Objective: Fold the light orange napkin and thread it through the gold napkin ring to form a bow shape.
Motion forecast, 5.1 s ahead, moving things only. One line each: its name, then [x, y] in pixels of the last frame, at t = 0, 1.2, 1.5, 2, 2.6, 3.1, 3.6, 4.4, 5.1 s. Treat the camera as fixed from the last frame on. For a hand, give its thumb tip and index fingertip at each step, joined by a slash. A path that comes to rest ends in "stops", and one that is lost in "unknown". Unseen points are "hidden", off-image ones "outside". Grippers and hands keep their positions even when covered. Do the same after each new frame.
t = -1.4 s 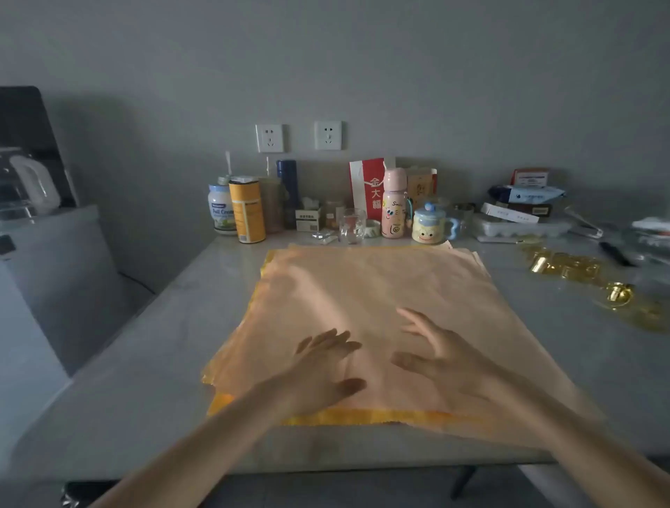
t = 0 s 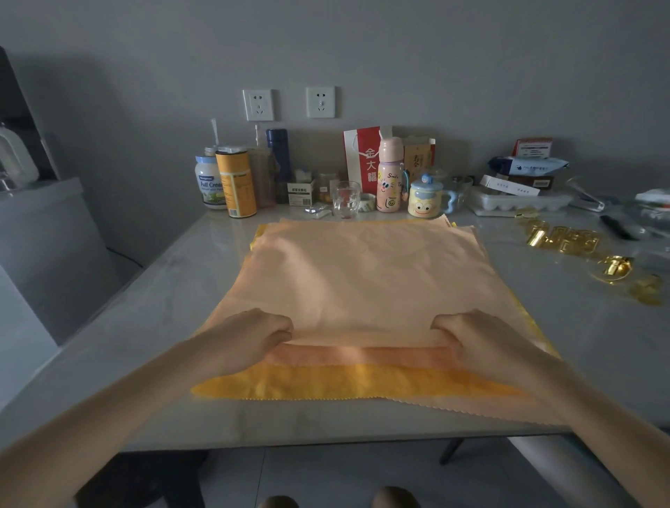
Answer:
light orange napkin: [366, 285] [325, 299] [326, 302] [336, 315] [342, 345] [357, 339] [356, 327] [359, 318] [344, 319]
left hand: [288, 328]/[276, 348] [263, 283]/[237, 259] [245, 289]/[230, 285] [236, 297]/[230, 302] [265, 298]/[258, 297] [314, 258]/[317, 251] [331, 250]/[331, 245] [350, 283]/[347, 281] [257, 290]/[254, 293]
right hand: [440, 335]/[437, 347] [372, 280]/[379, 258] [402, 285]/[423, 275] [443, 308]/[451, 304] [431, 305]/[455, 297] [414, 274]/[430, 275] [407, 276]/[424, 276] [396, 278]/[397, 265] [340, 319]/[335, 303]

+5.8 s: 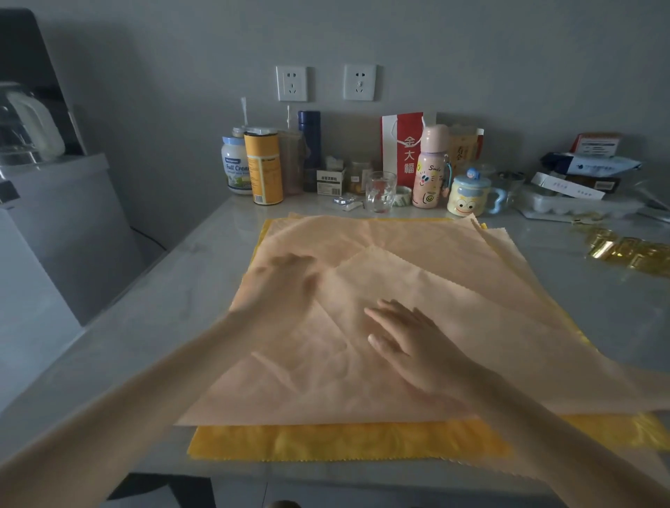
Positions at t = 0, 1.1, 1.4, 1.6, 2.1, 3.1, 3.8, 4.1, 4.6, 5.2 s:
light orange napkin: [377, 351] [379, 358] [378, 360] [381, 360] [384, 363] [388, 362] [383, 356] [387, 352] [392, 354] [393, 353]
left hand: [315, 270]/[316, 265] [331, 284]/[321, 284] [335, 271]/[336, 268] [342, 263]/[346, 263] [348, 274]/[356, 274] [356, 289]/[369, 291] [369, 282]/[365, 270] [360, 285]/[365, 274] [355, 283]/[369, 277] [364, 284]/[372, 286]
right hand: [370, 334]/[362, 302] [412, 278]/[420, 276] [400, 270]/[407, 273] [399, 263]/[402, 269] [423, 272]/[405, 274] [412, 286]/[398, 281] [394, 276]/[385, 273] [411, 292]/[400, 284] [430, 328]/[416, 306] [409, 285]/[404, 285]

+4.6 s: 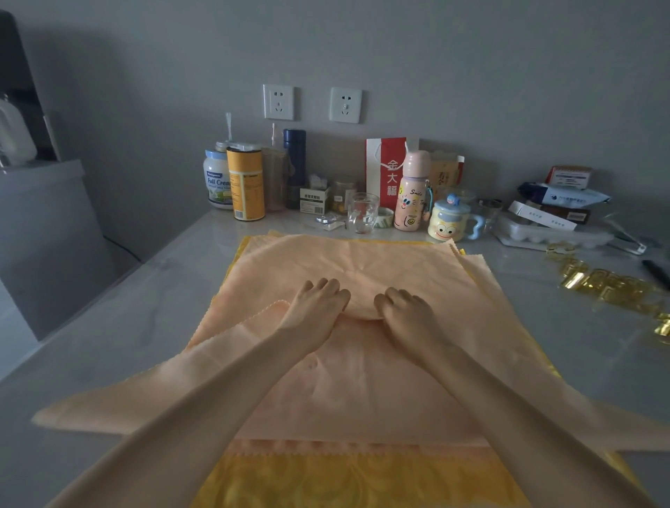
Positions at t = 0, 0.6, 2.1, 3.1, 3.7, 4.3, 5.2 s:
light orange napkin: [364, 379] [366, 378] [369, 375] [359, 377] [360, 382] [365, 393] [366, 391]
left hand: [329, 304]/[344, 298] [339, 305]/[348, 307] [341, 332]/[345, 316] [300, 325]/[282, 299] [324, 328]/[324, 322] [339, 357]/[329, 356] [327, 356]/[336, 340]
right hand: [405, 353]/[391, 330] [385, 307]/[380, 307] [395, 336]/[388, 324] [395, 330]/[405, 310] [397, 341]/[398, 325] [414, 374]/[408, 368] [412, 357]/[408, 340]

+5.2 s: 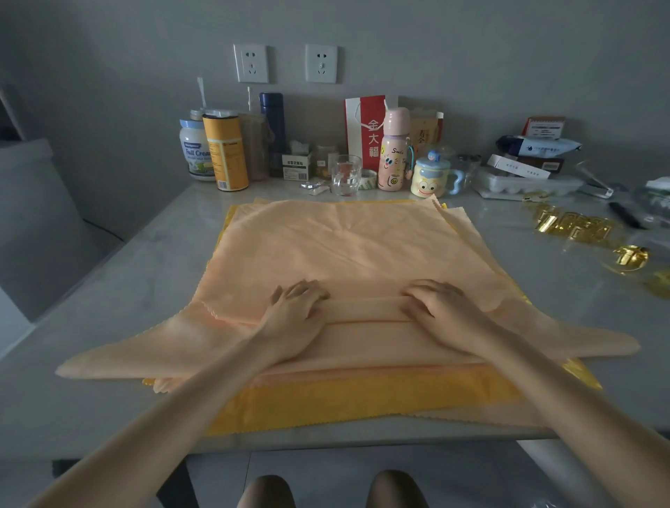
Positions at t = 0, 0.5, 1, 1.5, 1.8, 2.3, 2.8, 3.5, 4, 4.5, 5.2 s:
light orange napkin: [361, 333] [362, 342] [368, 342] [368, 321] [365, 310] [369, 318] [357, 321] [380, 329] [353, 328] [376, 328] [333, 335]
left hand: [323, 305]/[330, 291] [331, 336]/[321, 337] [338, 320]/[342, 305] [325, 302]/[335, 296] [328, 296]/[333, 287] [350, 312]/[347, 309] [349, 311]/[342, 298] [342, 320]/[331, 285] [446, 321]/[444, 322] [444, 281]/[441, 325] [367, 328]/[385, 334]
right hand: [402, 299]/[397, 287] [420, 340]/[402, 332] [396, 328]/[393, 313] [405, 307]/[393, 302] [402, 301]/[390, 291] [425, 326]/[409, 320] [345, 296]/[348, 296] [455, 311]/[465, 284] [463, 311]/[471, 297] [476, 327]/[481, 329] [368, 312]/[360, 321]

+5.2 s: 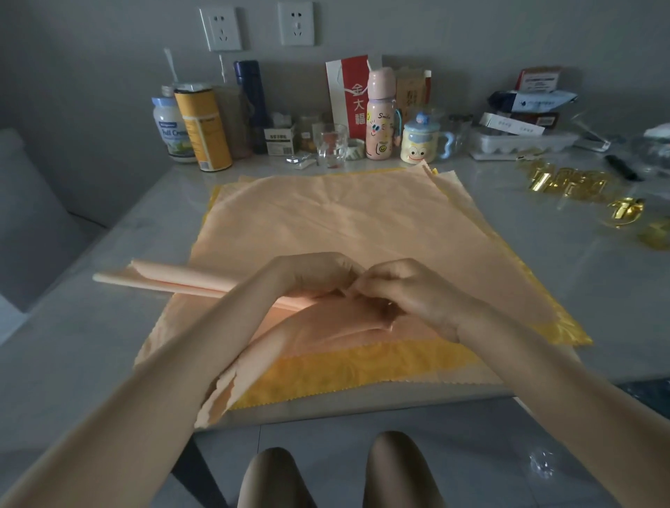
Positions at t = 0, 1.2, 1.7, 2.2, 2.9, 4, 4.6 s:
light orange napkin: [319, 309] [321, 301] [299, 309] [335, 316] [346, 310] [385, 263] [356, 276]
gold napkin ring: [655, 235] hidden hidden hidden hidden [657, 229] [513, 231]
left hand: [355, 300]/[372, 305] [303, 290]/[282, 288] unknown
right hand: [353, 283]/[345, 293] [367, 281]/[365, 286] [326, 309]/[319, 311] [339, 299]/[346, 290] [366, 309]/[367, 287] [638, 239]/[664, 222] [469, 246]/[490, 223]

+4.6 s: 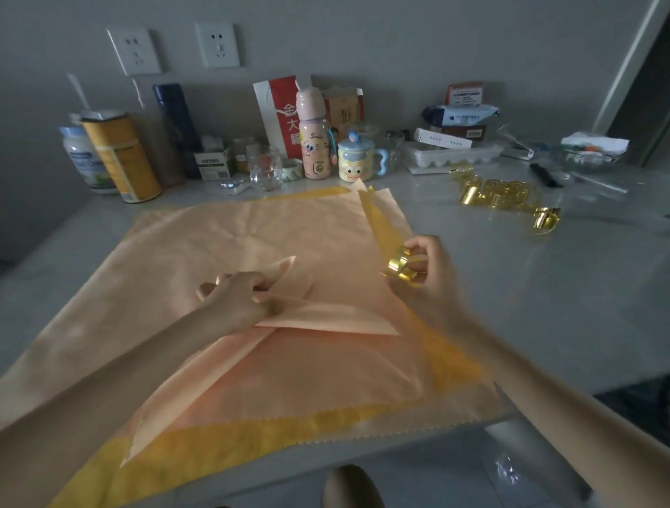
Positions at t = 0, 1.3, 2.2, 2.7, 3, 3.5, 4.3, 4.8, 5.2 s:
light orange napkin: [272, 311] [189, 318] [178, 315] [175, 316] [173, 312] [205, 311] [197, 323] [207, 316] [198, 318]
gold napkin ring: [400, 266] [280, 291] [264, 295] [264, 300] [249, 298] [207, 283] [194, 305] [207, 292] [212, 292]
left hand: [279, 293]/[269, 293] [270, 336]/[278, 295] [259, 302]/[268, 302] [263, 320]/[270, 275] [256, 315]/[253, 276] [222, 295]/[215, 259] [182, 266]/[184, 240] [219, 262]/[213, 278] [204, 286]/[204, 291]
right hand: [378, 273]/[401, 245] [278, 305]/[276, 304] [270, 301]/[256, 293] [268, 294]/[259, 298] [267, 285]/[257, 287] [274, 309]/[268, 322] [203, 299]/[211, 319] [215, 285]/[218, 300] [221, 287]/[223, 305]

